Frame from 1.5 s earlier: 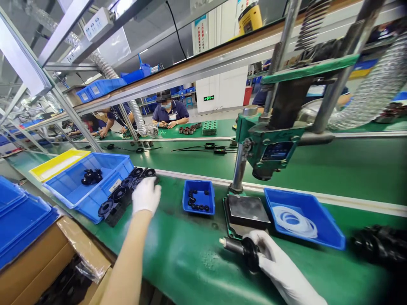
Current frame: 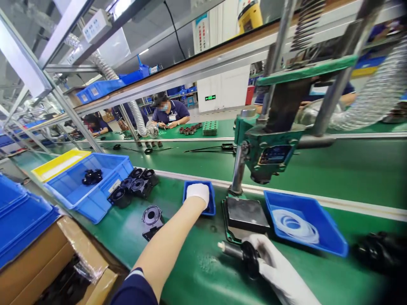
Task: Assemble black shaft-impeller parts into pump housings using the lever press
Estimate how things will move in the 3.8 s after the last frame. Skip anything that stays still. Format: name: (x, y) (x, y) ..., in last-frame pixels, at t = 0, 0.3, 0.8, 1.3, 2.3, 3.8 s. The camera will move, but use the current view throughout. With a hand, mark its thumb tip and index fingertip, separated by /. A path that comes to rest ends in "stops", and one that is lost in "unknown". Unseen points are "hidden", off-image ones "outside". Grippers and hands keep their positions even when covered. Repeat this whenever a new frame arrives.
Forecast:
black shaft-impeller part: (244, 256) (258, 250) (263, 243) (253, 246) (276, 240) (268, 248)
small black bushing: hidden hidden (225, 223) (227, 232) (238, 236) (234, 230)
left hand: (214, 195)/(209, 191) (230, 213)/(224, 209) (224, 216)/(227, 221) (228, 222)/(230, 229) (236, 232)/(239, 235) (232, 228)/(234, 226)
right hand: (251, 254)/(253, 251) (267, 249)/(266, 243) (270, 250)/(280, 246) (273, 269)/(275, 254) (290, 258)/(302, 249) (281, 260)/(290, 250)

